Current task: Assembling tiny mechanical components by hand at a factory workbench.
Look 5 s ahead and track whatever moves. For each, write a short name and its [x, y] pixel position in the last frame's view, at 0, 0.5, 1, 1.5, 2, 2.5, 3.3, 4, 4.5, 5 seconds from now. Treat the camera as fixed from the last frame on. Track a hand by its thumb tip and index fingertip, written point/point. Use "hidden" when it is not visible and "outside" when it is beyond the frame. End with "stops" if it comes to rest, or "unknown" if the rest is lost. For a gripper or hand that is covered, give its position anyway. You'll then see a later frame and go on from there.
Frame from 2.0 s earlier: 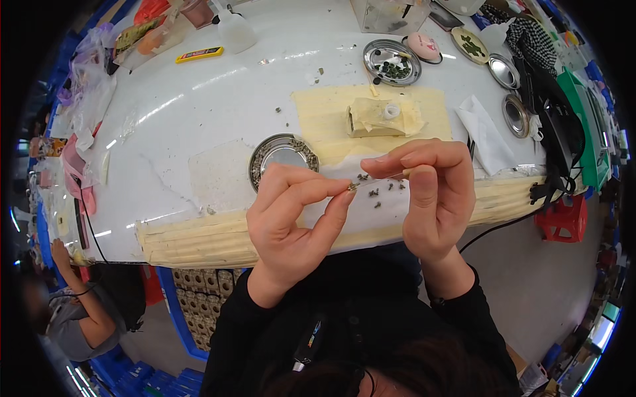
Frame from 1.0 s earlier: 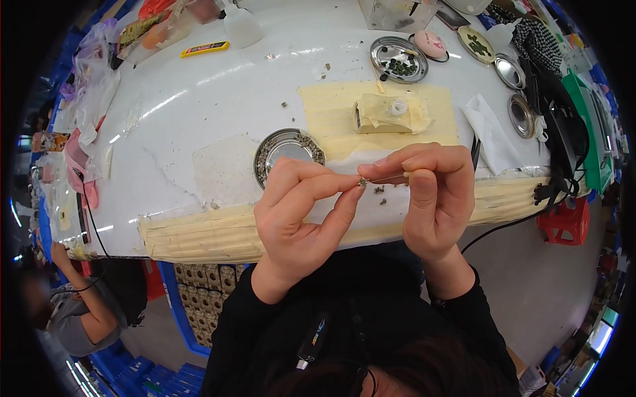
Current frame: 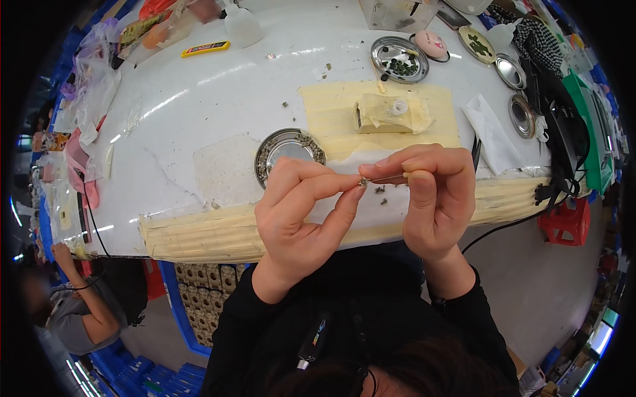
tiny metal component: hidden [362, 182] [362, 183] [366, 187] [366, 183] [369, 189] [374, 208] [373, 201] [370, 193] [377, 209]
thin needle applicator with tan handle: [397, 177] [433, 106] [409, 106] stops
right hand: [413, 174]/[408, 161] [443, 99]/[448, 101] [382, 176]/[384, 165] [368, 190]/[374, 189] [370, 182]/[378, 181] [373, 187]/[379, 186] [375, 197]/[370, 201] [376, 193]/[367, 197] [368, 199]/[375, 192] [381, 211]/[382, 203]

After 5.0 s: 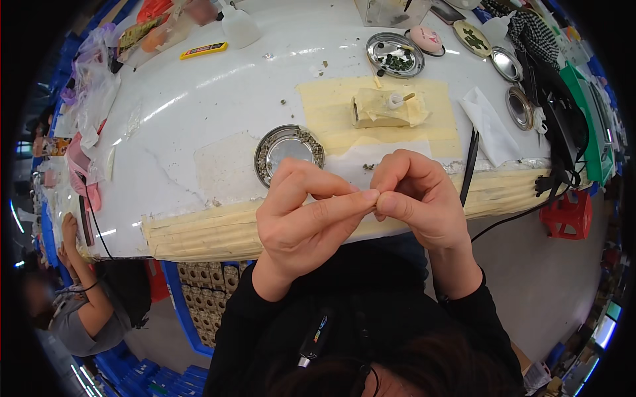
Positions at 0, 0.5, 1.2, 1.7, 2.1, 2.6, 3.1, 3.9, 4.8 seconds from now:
tiny metal component: [377, 201] [369, 179] [366, 181] [371, 189] [370, 182] [368, 182] [373, 192] [369, 182] [368, 181]
left hand: [358, 204]/[369, 192] [352, 186]/[360, 175] [350, 185]/[358, 177] [354, 196]/[359, 183] [352, 190]/[359, 180] [354, 187]/[360, 179] [356, 195]/[362, 185] [353, 188]/[361, 178] [350, 187]/[360, 179]
right hand: [381, 203]/[381, 195] [371, 184]/[378, 179] [371, 179]/[378, 177] [374, 186]/[371, 188] [370, 184]/[376, 180] [371, 184]/[379, 180] [375, 181]/[365, 191] [368, 182]/[373, 179] [372, 181]/[378, 178]

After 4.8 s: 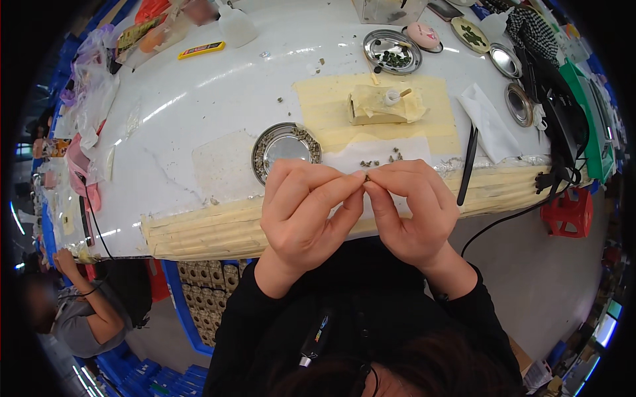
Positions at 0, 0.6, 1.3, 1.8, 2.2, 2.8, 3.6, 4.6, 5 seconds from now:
tiny metal component: [367, 178] [372, 193] [368, 180] [374, 190] [367, 181] [369, 180] [375, 191] [367, 178] [373, 197]
left hand: [349, 185]/[358, 176] [360, 201]/[364, 190] [352, 186]/[360, 179] [358, 197]/[364, 187] [352, 187]/[359, 177] [353, 188]/[361, 178] [359, 198]/[365, 188] [349, 185]/[359, 178] [359, 203]/[363, 193]
right hand: [371, 178]/[377, 175] [379, 181]/[368, 192] [371, 183]/[378, 177] [378, 182]/[367, 185] [369, 182]/[378, 179] [372, 182]/[379, 176] [380, 181]/[369, 192] [369, 183]/[377, 174] [378, 183]/[368, 192]

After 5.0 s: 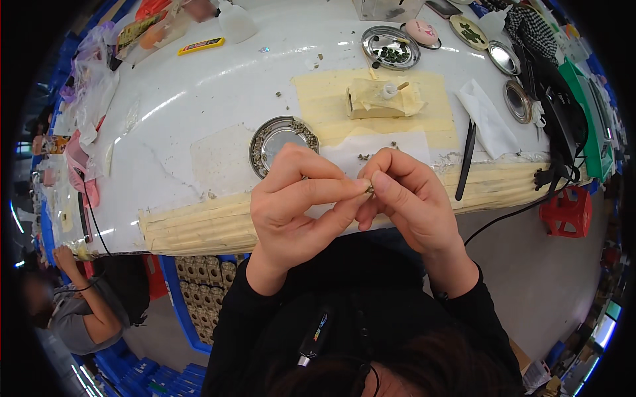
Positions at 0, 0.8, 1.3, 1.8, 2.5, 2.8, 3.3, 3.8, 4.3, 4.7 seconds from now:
tiny metal component: [370, 190] [362, 174] [370, 184] [365, 173] [369, 181] [366, 174] [366, 183] [363, 181] [363, 174] [359, 169]
left hand: [356, 196]/[360, 185] [348, 181]/[355, 170] [356, 195]/[360, 180] [351, 182]/[359, 171] [353, 190]/[357, 178] [349, 179]/[357, 171] [349, 189]/[358, 178] [350, 187]/[354, 178] [348, 180]/[353, 172] [346, 178]/[349, 167]
right hand: [375, 175]/[365, 185] [367, 175]/[375, 168] [378, 172]/[366, 177] [372, 175]/[373, 170] [375, 169]/[363, 176] [370, 179]/[370, 167] [374, 172]/[367, 176] [368, 178]/[362, 175] [371, 169]/[362, 171] [368, 173]/[361, 169]

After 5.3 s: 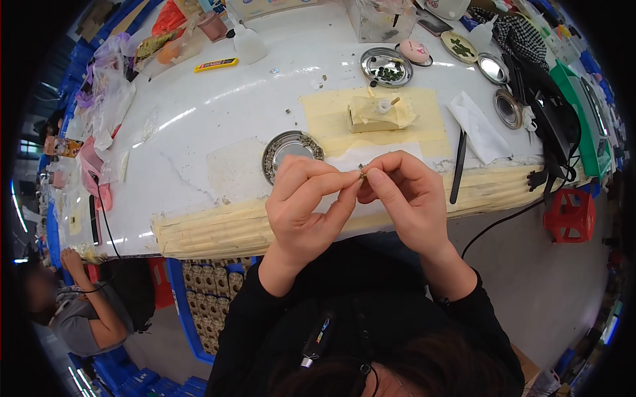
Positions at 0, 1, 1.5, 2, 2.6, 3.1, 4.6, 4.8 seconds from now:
left hand: [350, 183]/[352, 175] [355, 187]/[360, 177] [354, 185]/[357, 177] [351, 181]/[356, 174] [353, 180]/[357, 174] [356, 183]/[358, 176] [348, 180]/[352, 172] [289, 161]/[290, 152]
right hand: [371, 175]/[364, 177] [375, 171]/[367, 175] [374, 174]/[364, 177] [369, 179]/[371, 169] [372, 176]/[376, 171] [372, 176]/[377, 174] [422, 175]/[425, 175] [418, 178]/[422, 177]

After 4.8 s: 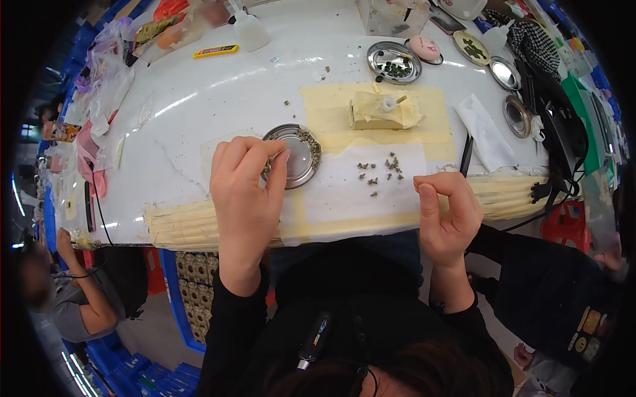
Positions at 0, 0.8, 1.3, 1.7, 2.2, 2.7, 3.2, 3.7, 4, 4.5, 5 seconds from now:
left hand: [284, 157]/[285, 148] [301, 153]/[302, 145] [291, 159]/[290, 154] [282, 162]/[281, 156] [284, 167]/[277, 169] [286, 162]/[280, 163] [283, 165]/[283, 158] [287, 164]/[283, 160] [289, 164]/[282, 163] [291, 163]/[285, 162] [280, 159]/[281, 148]
right hand: [419, 182]/[423, 182] [392, 194]/[396, 194] [390, 198]/[394, 198] [377, 205]/[383, 200] [462, 181]/[483, 140] [423, 188]/[457, 139] [417, 191]/[445, 143] [412, 193]/[438, 144] [410, 193]/[434, 145] [398, 199]/[423, 149] [359, 226]/[376, 174]

